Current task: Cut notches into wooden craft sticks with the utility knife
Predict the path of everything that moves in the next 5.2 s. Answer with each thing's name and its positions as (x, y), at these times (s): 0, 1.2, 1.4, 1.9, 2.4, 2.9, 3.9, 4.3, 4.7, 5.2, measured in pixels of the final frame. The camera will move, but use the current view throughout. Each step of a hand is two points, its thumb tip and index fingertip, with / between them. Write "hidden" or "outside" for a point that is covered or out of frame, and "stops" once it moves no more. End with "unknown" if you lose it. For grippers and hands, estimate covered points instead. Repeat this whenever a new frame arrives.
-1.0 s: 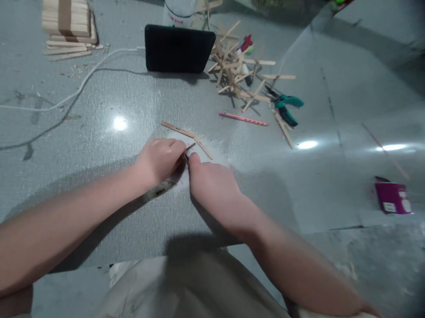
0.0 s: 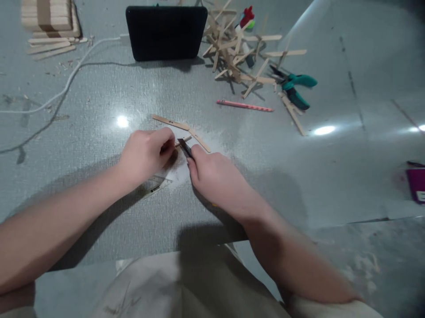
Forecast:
yellow and black utility knife: (188, 152) (222, 155) (221, 158) (220, 160) (223, 161) (225, 160) (236, 153) (228, 156) (216, 160) (195, 165)
wooden craft stick: (179, 144) (190, 153) (189, 155) (186, 151) (189, 149) (193, 146) (203, 139) (197, 145) (183, 155) (181, 151)
left hand: (165, 146)/(167, 151) (173, 165)/(177, 168) (178, 162)/(180, 168) (181, 165)/(183, 173) (182, 163)/(179, 167) (175, 150)/(179, 151) (125, 105)/(123, 89) (179, 151)/(181, 143) (171, 155)/(168, 161) (174, 154)/(170, 161)
right hand: (191, 160)/(192, 161) (202, 152)/(205, 151) (200, 154)/(206, 156) (204, 147)/(208, 153) (209, 143)/(212, 148) (212, 142)/(214, 148) (223, 134)/(227, 142) (213, 138)/(216, 146) (205, 149)/(206, 148) (197, 171)/(199, 175)

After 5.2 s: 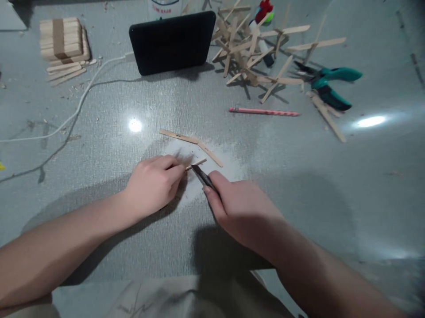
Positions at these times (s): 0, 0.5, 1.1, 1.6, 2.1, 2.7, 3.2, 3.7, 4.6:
yellow and black utility knife: (206, 181) (203, 183) (201, 183) (200, 183) (198, 180) (197, 178) (196, 179) (194, 174) (194, 172)
left hand: (182, 172)/(179, 177) (184, 175)/(178, 180) (183, 172)/(182, 178) (181, 172)/(183, 179) (180, 171)/(182, 180) (181, 171)/(180, 186) (179, 170)/(179, 185) (182, 173)/(179, 186) (177, 171)/(178, 183)
right hand: (207, 189)/(211, 192) (206, 191)/(209, 195) (213, 195)/(212, 198) (224, 202)/(212, 197) (224, 201)/(211, 194) (220, 197)/(213, 195) (213, 192)/(206, 191) (218, 189)/(206, 189) (214, 192)/(204, 185)

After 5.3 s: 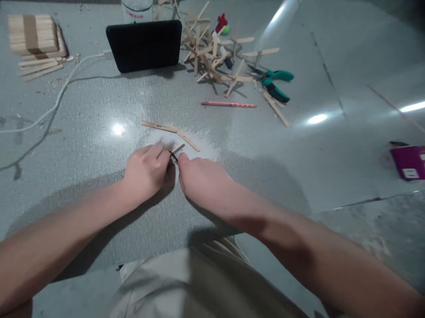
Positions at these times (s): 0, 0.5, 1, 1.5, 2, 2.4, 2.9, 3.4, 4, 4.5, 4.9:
yellow and black utility knife: (175, 160) (180, 157) (182, 159) (181, 160) (181, 159) (182, 161) (184, 161) (181, 159) (181, 160) (177, 155) (177, 156)
left hand: (160, 159)/(162, 169) (161, 159)/(162, 169) (166, 153)/(163, 162) (167, 153)/(164, 161) (165, 156)/(163, 166) (163, 157)/(160, 169) (166, 155)/(164, 167) (164, 155)/(165, 167) (163, 158)/(165, 167) (162, 153)/(162, 163) (164, 153)/(162, 164)
right hand: (191, 172)/(184, 171) (188, 167)/(188, 168) (190, 169)/(190, 170) (189, 169)/(191, 170) (193, 171)/(191, 172) (195, 168)/(194, 170) (193, 167)/(196, 171) (197, 162)/(193, 167) (195, 165)/(192, 168) (191, 160)/(188, 164) (186, 160)/(186, 164)

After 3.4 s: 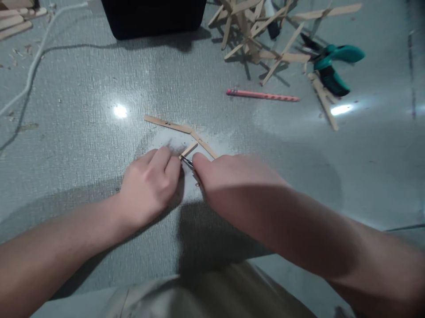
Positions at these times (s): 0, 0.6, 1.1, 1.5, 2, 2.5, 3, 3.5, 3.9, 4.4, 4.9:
yellow and black utility knife: (191, 166) (191, 168) (187, 162) (186, 162) (185, 159) (183, 156) (183, 158) (186, 163) (198, 146) (247, 188) (246, 196)
wooden craft stick: (185, 153) (184, 153) (183, 149) (182, 150) (183, 151) (183, 151) (184, 150) (180, 154) (180, 154) (202, 177) (201, 181)
left hand: (171, 164)/(170, 179) (169, 168)/(171, 180) (168, 162)/(167, 174) (171, 161)/(167, 174) (171, 161)/(166, 176) (167, 160)/(166, 175) (170, 162)/(166, 173) (169, 161)/(166, 173) (167, 160)/(165, 172) (188, 191)/(181, 203) (187, 184)/(191, 196)
right hand: (212, 174)/(206, 177) (209, 177)/(203, 179) (205, 171)/(200, 173) (198, 170)/(197, 172) (205, 173)/(199, 175) (203, 170)/(196, 168) (203, 169)/(192, 163) (195, 172)/(195, 169) (204, 162)/(203, 157) (216, 177)/(220, 170) (217, 184)/(222, 180)

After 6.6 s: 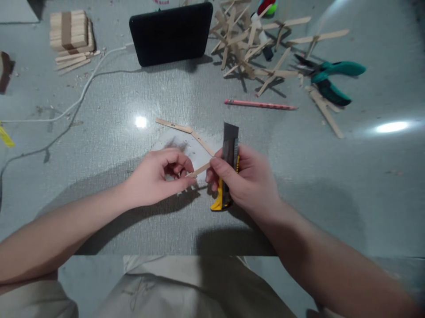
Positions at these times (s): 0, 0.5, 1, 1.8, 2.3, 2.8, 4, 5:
yellow and black utility knife: (227, 168) (224, 171) (228, 172) (222, 171) (229, 169) (229, 173) hidden (201, 183)
wooden craft stick: (199, 170) (198, 171) (201, 170) (197, 173) (201, 166) (199, 168) (201, 174) (187, 164)
left hand: (193, 180)/(187, 178) (194, 180)/(187, 179) (196, 177)/(191, 180) (192, 183)/(183, 180) (190, 174)/(193, 173) (183, 171)/(187, 173) (192, 176)/(192, 174) (180, 167)/(182, 173)
right hand: (209, 158)/(212, 166) (205, 158)/(212, 170) (209, 158)/(214, 171) (206, 162)/(207, 171) (211, 158)/(215, 168) (206, 170)/(208, 178) unknown

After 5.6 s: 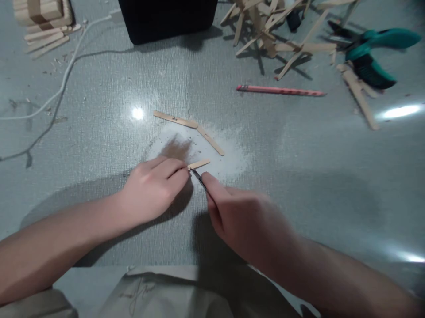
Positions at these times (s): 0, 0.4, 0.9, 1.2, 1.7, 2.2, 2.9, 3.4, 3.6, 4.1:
yellow and black utility knife: (202, 182) (203, 182) (215, 192) (254, 174) (254, 182) (267, 194) (278, 193) (330, 170) (346, 161) outside
wooden craft stick: (193, 166) (192, 165) (194, 161) (203, 168) (213, 177) (206, 192) (211, 187) (258, 152) (269, 143) (339, 110)
left hand: (181, 172)/(185, 176) (180, 171)/(183, 175) (187, 167)/(184, 169) (193, 170)/(194, 171) (192, 184)/(204, 185) (172, 157)/(177, 157) (168, 161)/(166, 156) (139, 144)/(140, 144) (156, 145)/(156, 144) (210, 154)/(208, 155)
right hand: (217, 198)/(202, 177) (217, 196)/(204, 180) (220, 197)/(212, 194) (225, 177)/(232, 169) (230, 181)/(235, 185) (236, 192)/(239, 193) (243, 190)/(247, 186) (287, 159)/(291, 153) (300, 151)/(305, 145) (390, 121)/(384, 120)

